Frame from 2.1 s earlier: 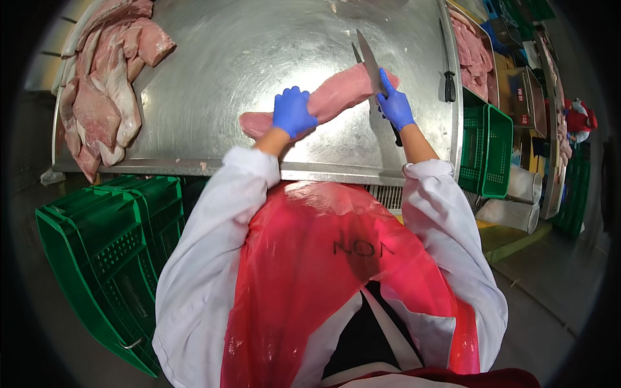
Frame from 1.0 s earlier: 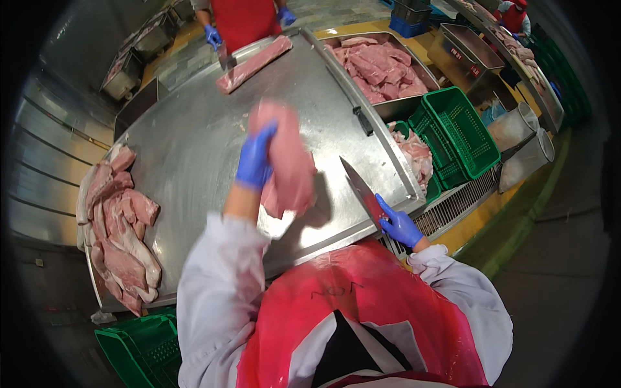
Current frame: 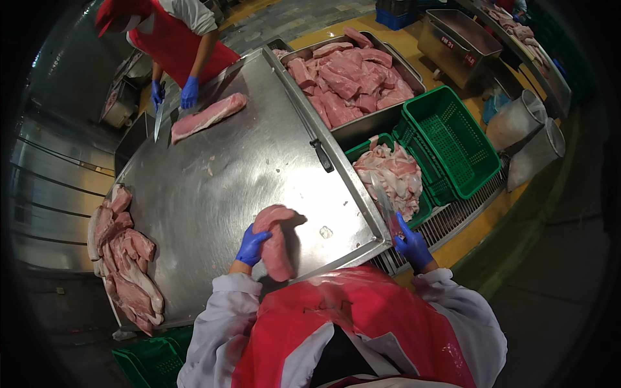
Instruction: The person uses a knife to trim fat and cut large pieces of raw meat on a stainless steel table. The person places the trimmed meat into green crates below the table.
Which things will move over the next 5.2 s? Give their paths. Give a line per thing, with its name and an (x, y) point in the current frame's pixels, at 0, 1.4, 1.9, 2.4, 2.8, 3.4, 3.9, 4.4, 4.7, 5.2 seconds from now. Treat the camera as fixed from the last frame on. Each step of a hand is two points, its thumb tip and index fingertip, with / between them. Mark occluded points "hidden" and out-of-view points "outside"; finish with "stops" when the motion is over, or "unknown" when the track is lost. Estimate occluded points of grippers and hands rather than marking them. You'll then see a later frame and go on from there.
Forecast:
large butcher knife: (387, 209) (290, 217) (264, 230) (253, 234) (262, 240) (298, 223) (328, 219) (293, 200) (263, 200) (226, 190)
whole pork loin: (132, 295) (132, 295) (131, 296) (132, 286) (150, 288) (224, 267) (226, 234) (208, 226) (213, 233) (228, 243)
left hand: (270, 231)/(270, 217) (179, 274)/(172, 279) (144, 298)/(151, 306) (148, 286)/(152, 287) (182, 296)/(179, 296) (220, 246)/(192, 253) (222, 216)/(195, 210) (210, 212)/(193, 210) (210, 234)/(194, 238) (227, 232)/(210, 216)
right hand: (397, 238)/(399, 213) (308, 231)/(295, 210) (278, 249)/(272, 227) (270, 250)/(257, 230) (280, 256)/(269, 233) (319, 245)/(312, 223) (344, 244)/(340, 223) (305, 221)/(304, 209) (270, 217)/(270, 201) (230, 198)/(224, 182)

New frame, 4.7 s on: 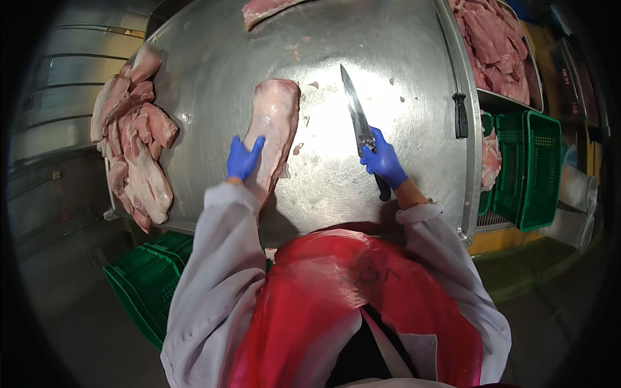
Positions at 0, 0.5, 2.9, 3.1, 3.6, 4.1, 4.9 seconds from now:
large butcher knife: (360, 121) (311, 87) (434, 209) (427, 180) (318, 82) (313, 149) (330, 215)
whole pork loin: (272, 136) (294, 161) (300, 145) (309, 151) (302, 154) (298, 169) (293, 174)
long wide meat strip: hidden hidden hidden hidden hidden (275, 119) (220, 203)
left hand: (265, 135)/(237, 132) (293, 143)/(277, 114) (273, 121)/(267, 116) (300, 86)/(285, 84) (291, 86)/(286, 88) (266, 83)/(264, 80) (151, 166)/(151, 160)
right hand: (363, 148)/(367, 126) (316, 100)/(312, 75) (426, 230)/(446, 204) (422, 208)/(440, 177) (320, 94)/(326, 64) (321, 155)/(300, 131) (336, 214)/(312, 197)

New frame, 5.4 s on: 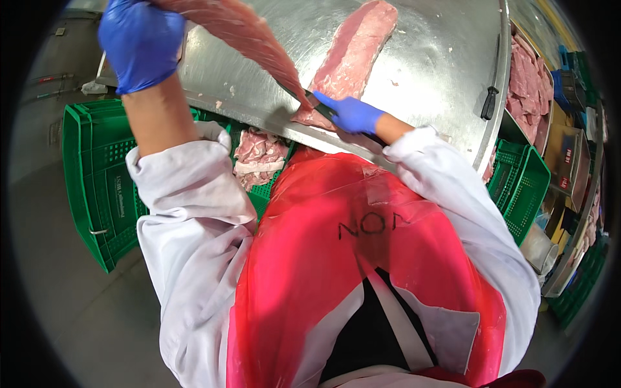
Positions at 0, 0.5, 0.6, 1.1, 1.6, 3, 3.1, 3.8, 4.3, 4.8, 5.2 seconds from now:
large butcher knife: (327, 113) (320, 125) (340, 86) (339, 95) (401, 100) (303, 123) (325, 110) (454, 149) (441, 87) (379, 25) (395, 53)
whole pork loin: (351, 60) (351, 60) (351, 60) (351, 60) (350, 68) (342, 67) (342, 67) (398, 72) (396, 63) (391, 75) (392, 73)
long wide meat strip: (243, 34) (145, 177) (160, 193) (249, 155) (249, 155) hidden hidden hidden hidden hidden hidden
small meat trimming: hidden hidden hidden hidden hidden (265, 85) (233, 115) hidden hidden hidden hidden
right hand: (344, 120)/(322, 96) (336, 135)/(316, 107) (352, 101)/(339, 71) (350, 108)/(344, 81) (410, 130)/(412, 95) (309, 134)/(307, 102) (335, 137)/(337, 102) (444, 170)/(465, 151) (437, 105)/(454, 82) (392, 37)/(380, 13) (409, 70)/(395, 42)

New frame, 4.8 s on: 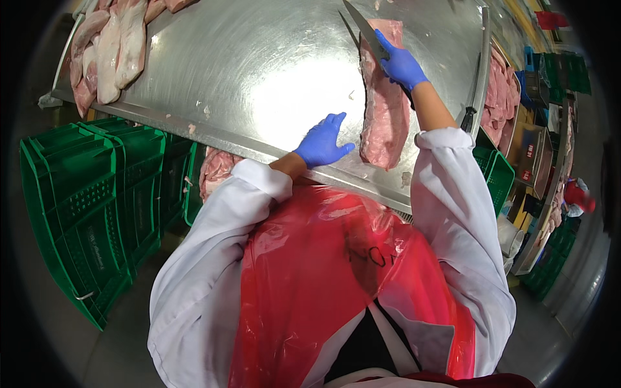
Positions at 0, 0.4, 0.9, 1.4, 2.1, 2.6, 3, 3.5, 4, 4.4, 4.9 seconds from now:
large butcher knife: (374, 44) (387, 76) (379, 77) (427, 112) (377, 102) (380, 175) (374, 75) (384, 200) (377, 168) (373, 155) (339, 163)
whole pork loin: (383, 99) (383, 96) (383, 96) (386, 96) (385, 93) (381, 96) (379, 92) (383, 113) stops
narrow fatty meat strip: hidden hidden hidden hidden (364, 86) (357, 91) (356, 93) (357, 108) (351, 112) (301, 173) (328, 198)
left hand: (350, 145)/(342, 114) (317, 107)/(306, 88) (333, 75)/(325, 68) (369, 78)/(359, 81) (363, 72)/(360, 77) (348, 60)/(344, 64) (346, 63)/(342, 64) (335, 61)/(332, 64) (330, 73)/(327, 73) (252, 192)/(251, 186) (286, 215)/(284, 194)
right hand: (387, 59)/(377, 31) (400, 95)/(389, 64) (392, 101)/(385, 70) (428, 148)/(439, 114) (389, 125)/(384, 94) (383, 215)/(390, 179) (377, 111)/(383, 79) (384, 241)/(393, 209) (384, 190)/(385, 160) (383, 181)/(385, 151) (346, 173)/(337, 146)

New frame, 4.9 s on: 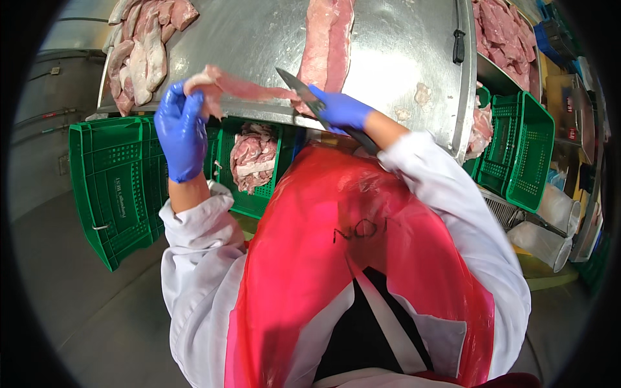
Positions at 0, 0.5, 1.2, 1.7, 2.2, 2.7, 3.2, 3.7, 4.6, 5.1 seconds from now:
large butcher knife: (312, 102) (368, 72) (359, 6) (364, 15) (349, 60) (353, 5) (409, 79) (470, 140) (419, 75) (363, 35)
whole pork loin: (327, 48) (327, 48) (324, 43) (327, 40) (326, 43) (326, 44) (322, 33) (319, 25) (319, 25) (318, 30)
narrow fatty meat strip: (238, 88) (185, 136) hidden hidden hidden hidden hidden hidden hidden hidden
thin meat sliver: hidden hidden hidden hidden (356, 5) (356, 5) (356, 5) (411, 74) (206, 103) hidden
left hand: (196, 96)/(194, 83) (147, 157)/(148, 155) (346, 20)/(346, 6) (349, 21)/(347, 10) (341, 18)/(338, 6) (336, 15)/(332, 3) (345, 2)/outside (415, 135)/(435, 125) (240, 115)/(234, 104) (319, 23)/(297, 23)
right hand: (320, 109)/(310, 88) (377, 92)/(376, 63) (357, 28)/(369, 6) (362, 38)/(371, 20) (348, 90)/(360, 66) (353, 27)/(361, 9) (406, 117)/(420, 89) (454, 162)/(476, 152) (422, 105)/(435, 76) (357, 55)/(373, 34)

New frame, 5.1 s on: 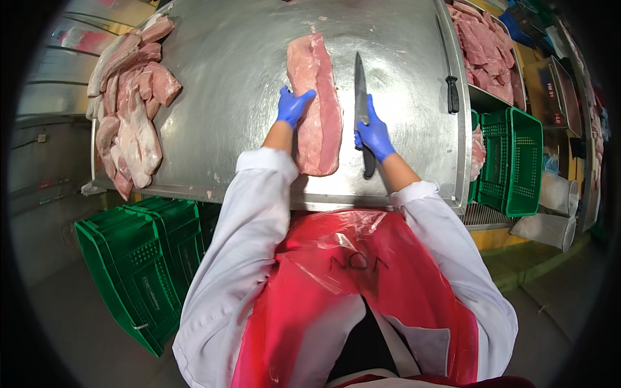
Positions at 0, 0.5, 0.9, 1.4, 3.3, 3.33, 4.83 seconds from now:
large butcher knife: (361, 102) (355, 77) (360, 112) (356, 83) (365, 177) (369, 181) (444, 154)
whole pork loin: (316, 105) (331, 99) (332, 97) (335, 99) (310, 92) (307, 92) (279, 90)
left hand: (315, 92)/(289, 89) (346, 90)/(313, 81) (345, 85)/(312, 80) (343, 86)/(308, 80) (310, 73)/(280, 70) (311, 73)/(283, 67) (257, 96)/(248, 104)
right hand: (359, 126)/(371, 98) (352, 98)/(364, 73) (367, 150)/(370, 118) (356, 103)/(366, 76) (380, 208)/(378, 175) (384, 209)/(384, 177) (442, 179)/(455, 153)

